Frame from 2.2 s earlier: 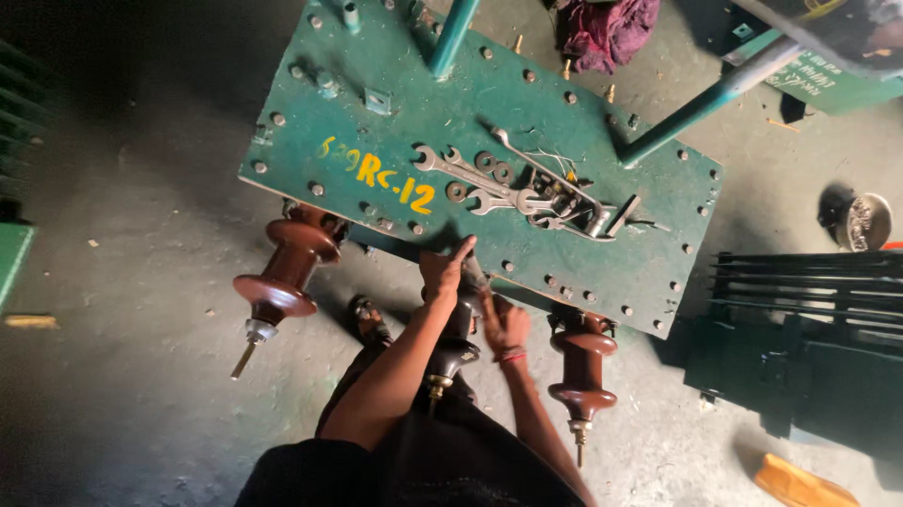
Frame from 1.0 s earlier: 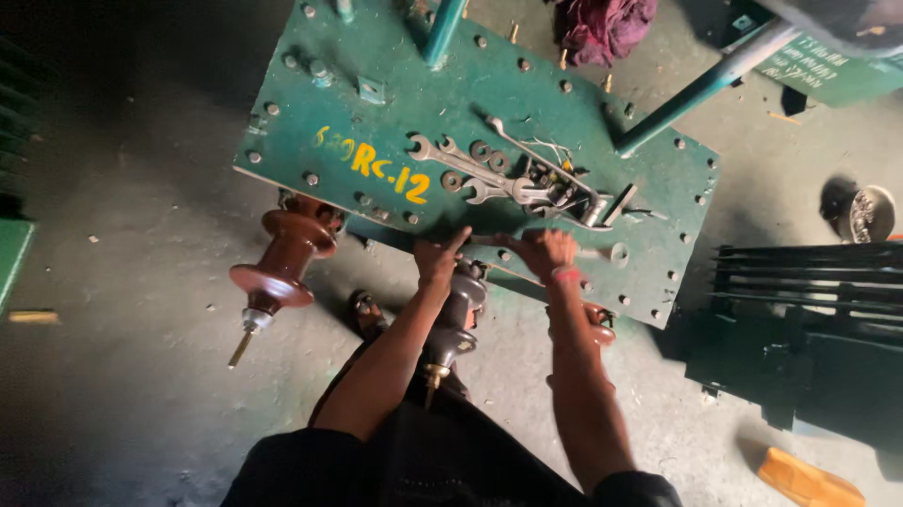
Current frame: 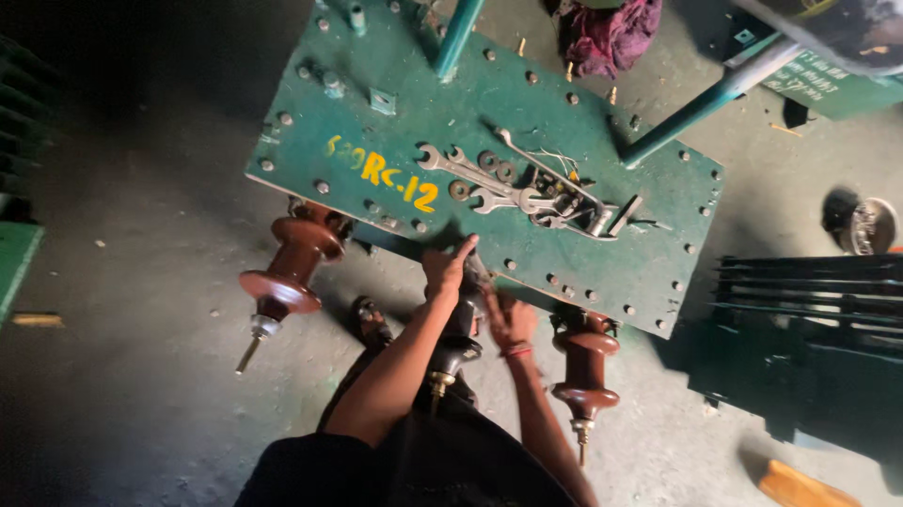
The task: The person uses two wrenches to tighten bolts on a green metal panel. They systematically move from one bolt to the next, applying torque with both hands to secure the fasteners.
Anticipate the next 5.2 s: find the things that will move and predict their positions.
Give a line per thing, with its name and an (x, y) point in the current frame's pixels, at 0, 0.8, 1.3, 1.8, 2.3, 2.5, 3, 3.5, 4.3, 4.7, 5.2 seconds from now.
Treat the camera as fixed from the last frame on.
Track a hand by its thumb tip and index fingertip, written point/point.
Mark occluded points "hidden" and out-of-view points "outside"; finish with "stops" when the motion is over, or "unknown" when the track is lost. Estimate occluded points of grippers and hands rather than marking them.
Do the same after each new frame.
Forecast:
long steel ring wrench: (491, 297) (545, 245) (543, 231) (542, 233) (517, 291) (538, 234) (534, 255) (492, 298) (532, 246) (530, 238) (494, 299)
left hand: (475, 235)/(459, 231) (472, 242)/(459, 232) (469, 244)/(456, 234) (466, 233)/(451, 236) (464, 238)/(449, 224) (462, 241)/(451, 237) (464, 237)/(444, 224) (463, 235)/(441, 222) (451, 255)/(461, 239) (452, 235)/(444, 236) (456, 239)/(447, 235)
right hand: (501, 268)/(512, 261) (499, 249)/(531, 259) (498, 243)/(535, 243) (514, 237)/(545, 227) (506, 295)/(527, 305) (519, 243)/(552, 240) (519, 257)/(544, 261) (502, 302)/(516, 321) (520, 252)/(538, 236) (511, 241)/(540, 238) (497, 301)/(521, 316)

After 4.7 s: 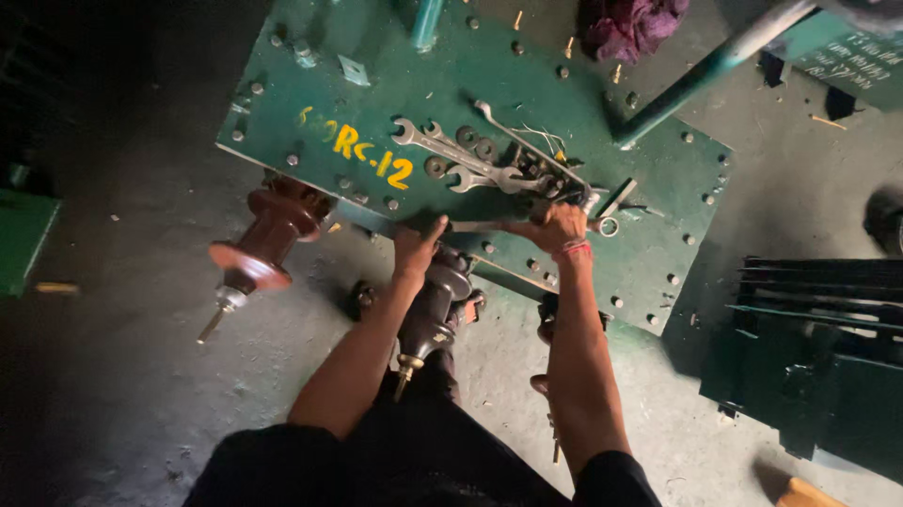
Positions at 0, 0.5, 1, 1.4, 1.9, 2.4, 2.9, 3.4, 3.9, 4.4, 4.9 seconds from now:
long steel ring wrench: (525, 225) (487, 288) (524, 235) (521, 228) (508, 251) (493, 292) (444, 179) (470, 149) (560, 268) (545, 221) (529, 192)
left hand: (443, 219)/(437, 221) (447, 224)/(440, 220) (445, 232)/(440, 218) (445, 224)/(433, 219) (442, 211)/(427, 209) (441, 223)/(434, 215) (447, 241)/(433, 205) (448, 222)/(440, 219) (459, 249)/(458, 240) (472, 236)/(451, 225) (459, 229)/(421, 228)
right hand: (504, 227)/(536, 225) (489, 290)/(515, 307) (504, 233)/(531, 212) (503, 228)/(535, 219) (500, 250)/(525, 263) (484, 296)/(506, 308) (444, 181)/(463, 176) (468, 170)/(489, 162) (562, 263)/(583, 287) (533, 225)/(564, 213) (515, 201)/(543, 184)

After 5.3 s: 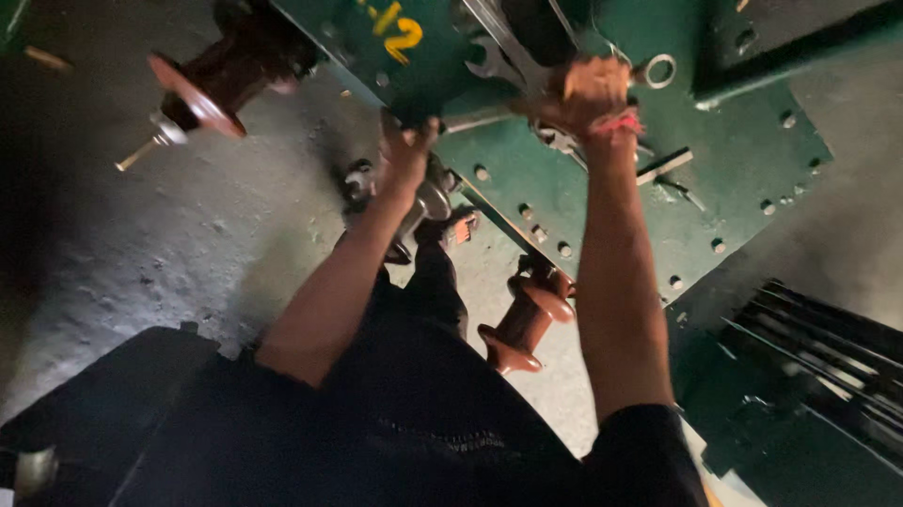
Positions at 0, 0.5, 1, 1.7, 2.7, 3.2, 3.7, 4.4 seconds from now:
long steel ring wrench: (536, 104) (519, 102) (511, 176) (550, 169) (515, 166) (501, 184) (487, 202) (532, 195)
left hand: (435, 121)/(402, 97) (415, 79)/(380, 51) (473, 75)/(436, 52) (446, 141)/(437, 118) (424, 109)/(411, 89) (473, 60)/(463, 42) unknown
right hand: (513, 109)/(566, 88) (493, 97)/(555, 103) (498, 168)/(514, 206) (522, 167)/(566, 182) (501, 162)/(540, 179) unknown

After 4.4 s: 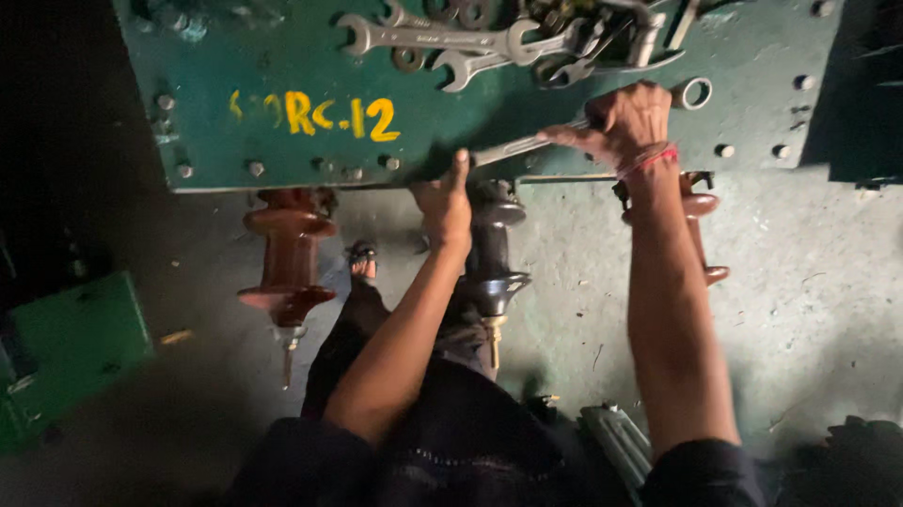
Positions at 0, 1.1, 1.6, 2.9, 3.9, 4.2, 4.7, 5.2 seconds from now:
long steel ring wrench: (573, 130) (515, 100) (559, 137) (605, 168) (575, 178) (585, 120) (606, 103) (606, 111)
left hand: (461, 154)/(427, 146) (388, 87)/(370, 88) (457, 160)/(443, 166) (462, 126)/(467, 131) (463, 132)/(468, 133) (451, 123)/(471, 128) (465, 121)/(465, 125) (449, 124)/(466, 132)
right hand: (545, 132)/(597, 116) (494, 95)/(548, 76) (545, 143)/(587, 126) (600, 161)/(619, 181) (573, 189)/(584, 211) (550, 128)/(599, 128) (568, 116)/(609, 104) (579, 122)/(635, 122)

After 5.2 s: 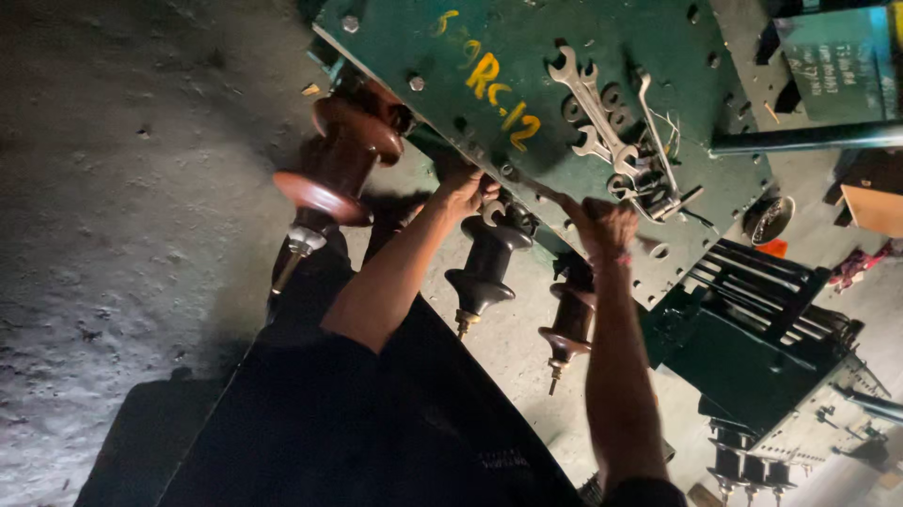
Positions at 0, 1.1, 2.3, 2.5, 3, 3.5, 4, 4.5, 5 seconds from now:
long steel ring wrench: (578, 210) (581, 198) (542, 279) (532, 282) (522, 290) (523, 292) (540, 268) (562, 184) (566, 177)
short open-ended steel wrench: (492, 193) (484, 191) (441, 188) (443, 189) (445, 176) (449, 196) (459, 215) (462, 206) hidden
left hand: (499, 144)/(502, 157) (498, 144)/(500, 154) (459, 182)/(449, 185) (464, 183)/(454, 180) (462, 177)/(456, 170) (464, 169)/(461, 169) (480, 179)/(478, 181) (498, 155)/(479, 156) (487, 154)/(471, 147)
right hand: (561, 205)/(586, 228) (551, 191)/(582, 206) (549, 277)/(524, 304) (539, 276)/(517, 303) (527, 279)/(510, 308) (528, 283)/(512, 310) (542, 254)/(538, 280) (542, 185)/(564, 194) (536, 175)/(571, 183)

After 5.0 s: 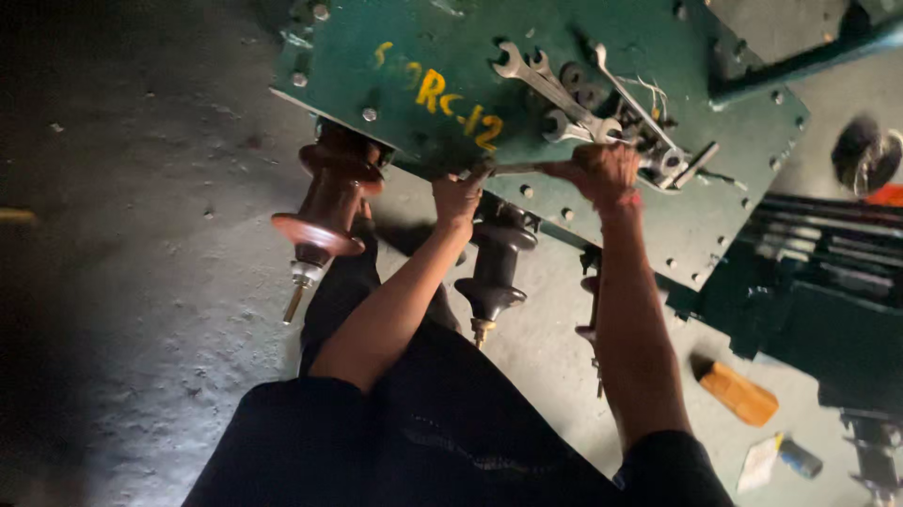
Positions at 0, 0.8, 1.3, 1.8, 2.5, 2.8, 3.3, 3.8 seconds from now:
long steel ring wrench: (571, 168) (572, 179) (521, 224) (639, 236) (653, 116) (681, 126) (719, 124) (589, 112)
left hand: (487, 164)/(474, 161) (494, 165)/(471, 145) (453, 136)/(458, 150) (421, 97)/(425, 103) (422, 124)/(419, 130) (428, 124)/(427, 135) (434, 111)/(434, 123) (442, 123)/(446, 117)
right hand: (540, 172)/(580, 173) (534, 180)/(570, 187) (516, 226)/(532, 244) (613, 253)/(628, 262) (632, 131)/(651, 124) (659, 149)/(674, 146) (716, 126)/(713, 145) (565, 118)/(606, 110)

